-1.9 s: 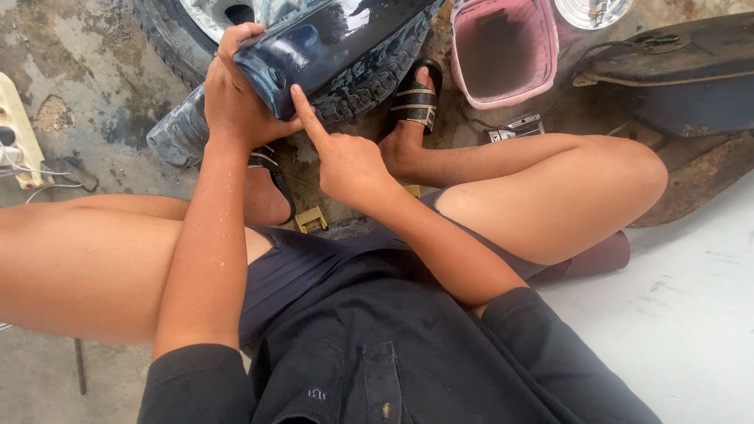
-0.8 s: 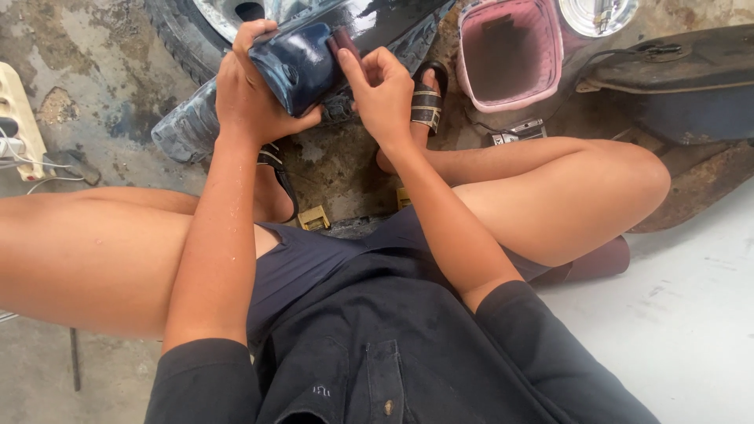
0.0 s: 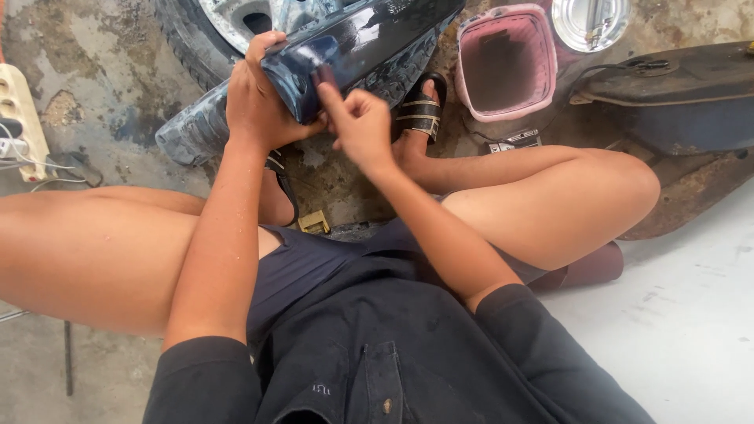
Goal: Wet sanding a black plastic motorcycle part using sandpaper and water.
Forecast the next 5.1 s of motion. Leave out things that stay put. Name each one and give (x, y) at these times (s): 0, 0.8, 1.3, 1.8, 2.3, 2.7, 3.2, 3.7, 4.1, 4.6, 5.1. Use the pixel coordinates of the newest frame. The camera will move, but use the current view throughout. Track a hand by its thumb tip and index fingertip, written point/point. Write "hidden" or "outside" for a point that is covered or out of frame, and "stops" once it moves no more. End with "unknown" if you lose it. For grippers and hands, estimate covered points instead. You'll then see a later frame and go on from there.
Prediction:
folded maroon sandpaper: (323, 79) (357, 47) (323, 79) (364, 48) (322, 80) (336, 66) (342, 62) (324, 75) (348, 57) (319, 85) (348, 57)
right hand: (324, 90)/(336, 120) (359, 49)/(372, 94) (323, 85)/(332, 126) (363, 50)/(363, 94) (320, 84)/(335, 131) (337, 69)/(353, 118) (341, 61)/(340, 115) (325, 78)/(342, 130) (348, 58)/(356, 115) (322, 89)/(322, 146) (350, 57)/(353, 114)

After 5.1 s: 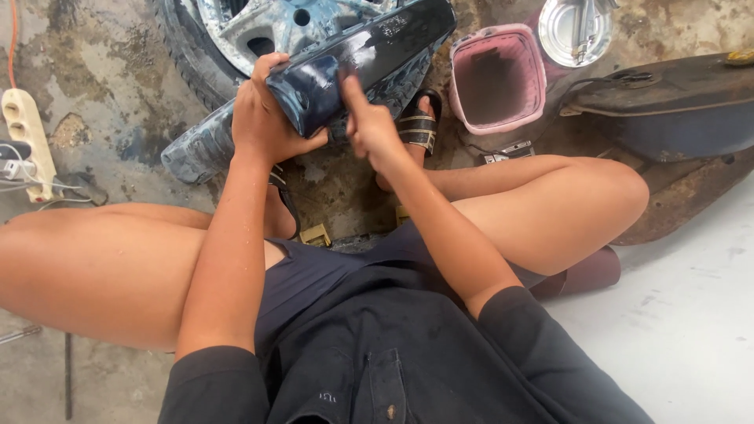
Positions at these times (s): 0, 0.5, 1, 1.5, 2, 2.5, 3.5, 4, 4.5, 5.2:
folded maroon sandpaper: (346, 77) (321, 96) (339, 84) (336, 87) (351, 78) (325, 105) (324, 106) (353, 81) stops
right hand: (348, 77)/(352, 130) (320, 97)/(324, 151) (340, 84)/(345, 137) (335, 88)/(335, 139) (353, 80)/(354, 128) (324, 110)/(324, 159) (322, 115)/(323, 153) (351, 88)/(358, 133) (357, 85)/(360, 132) (353, 89)/(361, 135)

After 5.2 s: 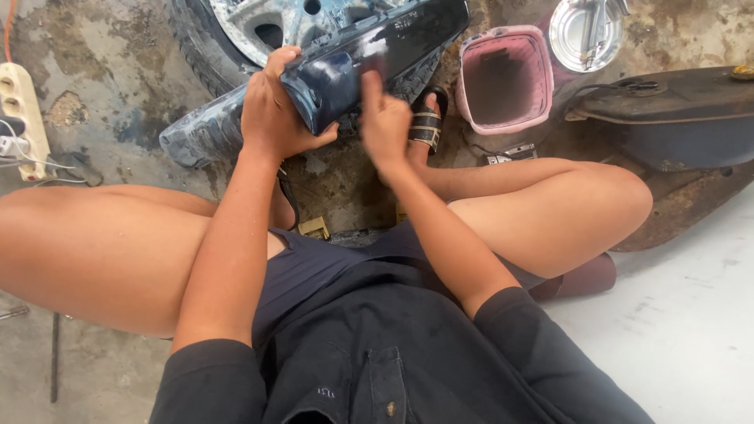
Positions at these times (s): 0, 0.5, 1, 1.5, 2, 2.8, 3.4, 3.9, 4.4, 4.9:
folded maroon sandpaper: (371, 68) (383, 59) (352, 85) (343, 96) (350, 83) (332, 101) (323, 100) (327, 97) (331, 90) (330, 90)
left hand: (337, 119)/(294, 55) (337, 119)/(295, 54) (334, 120)/(293, 56) (337, 117)/(294, 55) (335, 118)/(295, 51) (333, 99)/(298, 50) (332, 100)/(292, 48) (325, 105)/(292, 51) (331, 108)/(294, 49) (332, 109)/(293, 46)
right hand: (367, 79)/(372, 126) (381, 67)/(385, 116) (350, 94)/(366, 136) (339, 105)/(335, 150) (350, 88)/(341, 138) (332, 100)/(322, 158) (324, 103)/(312, 164) (322, 102)/(314, 155) (327, 93)/(325, 153) (329, 92)/(317, 148)

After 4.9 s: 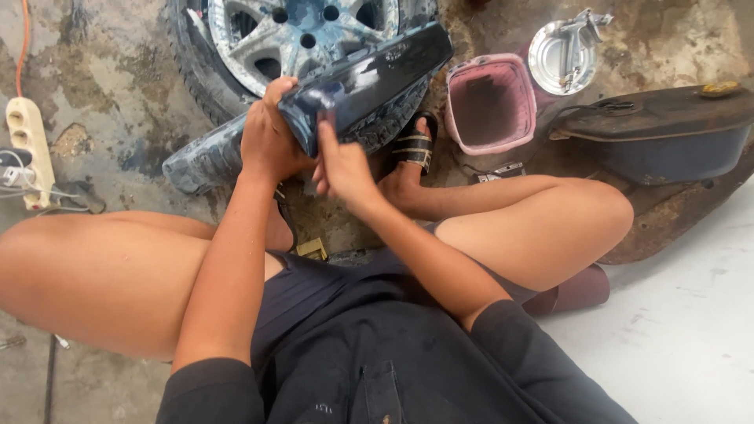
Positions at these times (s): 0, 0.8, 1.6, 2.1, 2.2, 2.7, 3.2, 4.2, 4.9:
glossy black plastic motorcycle part: (350, 88) (351, 88) (349, 90) (349, 85) (348, 87) (348, 86) (336, 73) (335, 77) (343, 83)
folded maroon sandpaper: (325, 121) (321, 130) (321, 131) (325, 129) (320, 133) (352, 113) (355, 107) (331, 94) (318, 91)
left hand: (327, 138)/(290, 83) (329, 137)/(291, 85) (322, 136)/(290, 84) (322, 135)/(292, 79) (324, 125)/(291, 79) (328, 149)/(290, 77) (314, 122)/(244, 35) (329, 130)/(247, 54) (282, 102)/(259, 69)
right hand: (324, 123)/(313, 175) (320, 134)/(309, 190) (320, 134)/(312, 190) (326, 132)/(308, 187) (320, 137)/(302, 193) (352, 115)/(339, 168) (357, 121)/(357, 87) (328, 116)/(330, 87) (275, 153)/(322, 89)

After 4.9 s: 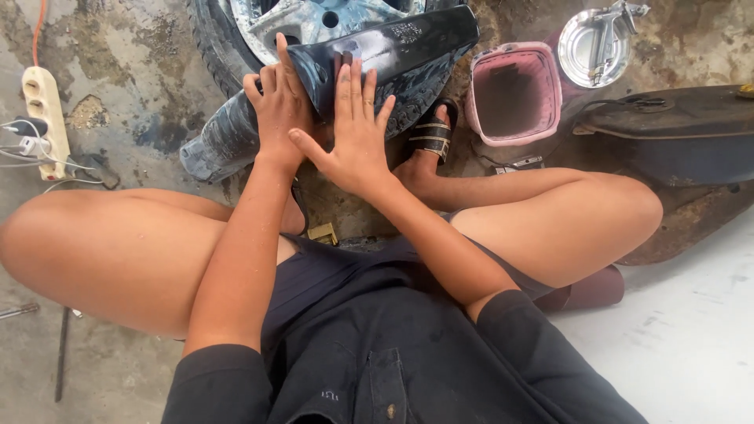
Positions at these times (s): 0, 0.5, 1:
folded maroon sandpaper: (342, 68) (335, 80) (315, 121)
left hand: (300, 79)/(280, 43) (329, 86)/(277, 41) (331, 79)/(287, 43)
right hand: (294, 132)/(345, 66) (276, 149)/(339, 80) (265, 182)/(326, 103)

